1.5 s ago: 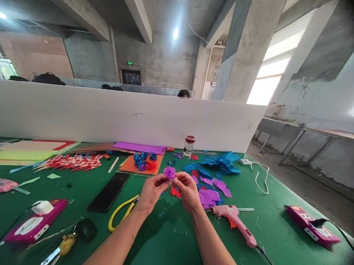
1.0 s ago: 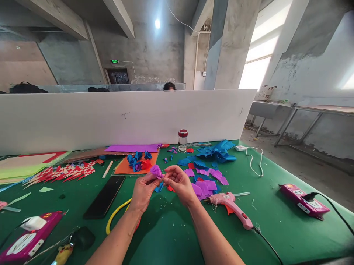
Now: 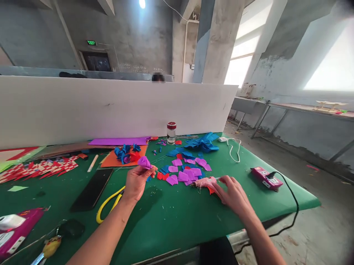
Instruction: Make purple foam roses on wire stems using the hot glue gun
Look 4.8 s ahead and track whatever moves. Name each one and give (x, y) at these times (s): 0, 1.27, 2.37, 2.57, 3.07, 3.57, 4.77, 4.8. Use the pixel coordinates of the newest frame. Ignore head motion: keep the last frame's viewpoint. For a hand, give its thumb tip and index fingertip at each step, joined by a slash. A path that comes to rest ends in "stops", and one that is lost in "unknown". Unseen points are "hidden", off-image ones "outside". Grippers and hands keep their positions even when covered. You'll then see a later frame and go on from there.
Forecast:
pink hot glue gun: (212, 185) (187, 169) (177, 176) (177, 175) (177, 174) (178, 175) stops
left hand: (155, 169)/(154, 168) (158, 173)/(158, 174) stops
right hand: (213, 183)/(217, 183) (184, 181)/(184, 177) (179, 187)/(175, 174) (180, 185)/(175, 175) (180, 186)/(176, 177) (180, 186)/(177, 176) (180, 189)/(177, 184) (180, 189)/(177, 183)

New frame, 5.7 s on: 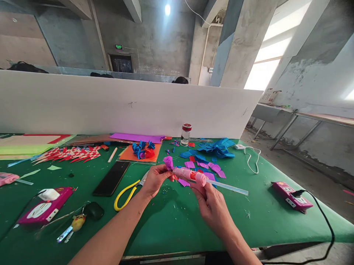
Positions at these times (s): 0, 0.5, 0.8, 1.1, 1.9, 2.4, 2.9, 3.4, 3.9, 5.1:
purple foam rose on wire stem: (168, 162) (169, 162) (168, 162) (167, 161) (168, 161) (166, 160) (162, 158) (162, 159) (162, 159) (166, 161)
pink hot glue gun: (195, 177) (196, 178) (205, 175) (214, 177) (222, 190) stops
left hand: (175, 171)/(175, 174) (175, 171)/(175, 175) (176, 172)/(175, 173) (175, 171)/(175, 172) (176, 171)/(175, 172) (174, 169)/(173, 170) (171, 167)/(169, 166) (172, 168)/(169, 166) (172, 167)/(169, 167) (173, 169)/(174, 167)
right hand: (197, 189)/(193, 178) (196, 189)/(194, 176) (204, 187)/(202, 181) (215, 181)/(209, 180) (226, 192)/(227, 195) (183, 209)/(179, 194) (167, 167)/(170, 160) (166, 171)/(167, 163) (165, 174)/(167, 161) (169, 167)/(170, 166)

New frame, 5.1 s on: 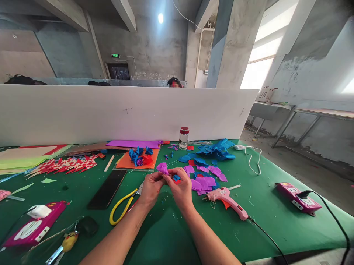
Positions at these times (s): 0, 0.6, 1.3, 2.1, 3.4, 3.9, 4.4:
purple foam rose on wire stem: (163, 168) (164, 169) (159, 165) (159, 165) (167, 175) (164, 173) (162, 167)
left hand: (171, 177)/(172, 174) (173, 177)/(172, 178) (168, 175)/(166, 173) (168, 174)/(166, 173) (167, 177)/(169, 175) (161, 174)/(166, 174) (164, 173)/(165, 173)
right hand: (166, 174)/(167, 173) (171, 173)/(169, 173) (167, 179)/(162, 168) (169, 179)/(163, 170) (176, 172)/(176, 170) (179, 169)/(173, 174) (173, 173)/(172, 176)

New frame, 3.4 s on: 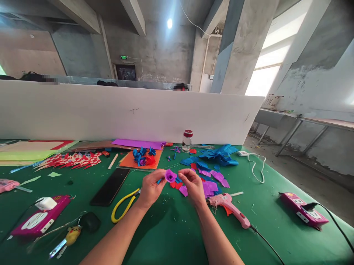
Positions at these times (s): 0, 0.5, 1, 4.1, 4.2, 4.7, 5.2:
purple foam rose on wire stem: (170, 176) (167, 174) (166, 168) (178, 162) (183, 160) (173, 163) (175, 166)
left hand: (171, 178)/(173, 176) (165, 175)/(169, 175) (167, 174)/(168, 174) (147, 200)/(147, 202) (164, 182)/(164, 185) (175, 172)/(174, 168) (179, 174)/(180, 175)
right hand: (180, 174)/(179, 172) (182, 171)/(176, 176) (176, 174)/(175, 177) (178, 170)/(175, 171) (181, 169)/(179, 170) (179, 170)/(175, 171) (186, 169)/(183, 171)

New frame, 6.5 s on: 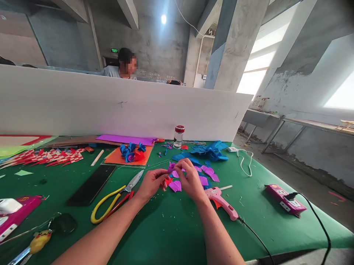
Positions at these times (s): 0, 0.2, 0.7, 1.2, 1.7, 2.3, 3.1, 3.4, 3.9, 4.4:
purple foam rose on wire stem: (172, 168) (169, 166) (169, 168) (172, 164) (166, 162) (167, 164) (168, 163) (169, 163) (167, 165) (166, 170)
right hand: (179, 167)/(175, 169) (177, 167)/(177, 157) (166, 173)/(167, 170) (170, 170)/(168, 172) (169, 169)/(166, 168) (165, 172)/(167, 173) (166, 173)/(166, 171) (168, 170)/(168, 169) (167, 172)/(166, 170) (167, 173)/(166, 174)

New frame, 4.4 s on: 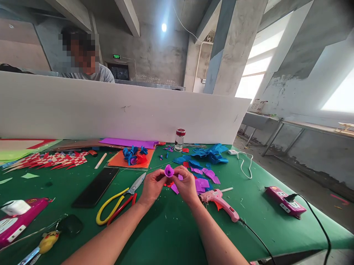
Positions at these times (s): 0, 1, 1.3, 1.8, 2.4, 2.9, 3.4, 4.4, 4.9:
purple foam rose on wire stem: (169, 172) (163, 166) (168, 168) (174, 166) (170, 172) (164, 183) stops
scissors with yellow and red handles: (126, 194) (126, 194) (126, 194) (126, 196) (109, 193) (139, 205) (141, 206) stops
left hand: (173, 174)/(171, 180) (170, 173)/(168, 175) (172, 174)/(172, 177) (120, 209)/(115, 210) (119, 201)/(114, 205) (131, 215)/(135, 215) (134, 218)/(139, 215) (137, 220)/(140, 216) (137, 220)/(142, 215)
right hand: (169, 175)/(168, 176) (167, 176)/(167, 172) (168, 174)/(169, 174) (171, 174)/(172, 174) (165, 180)/(166, 179) (161, 188)/(162, 186) stops

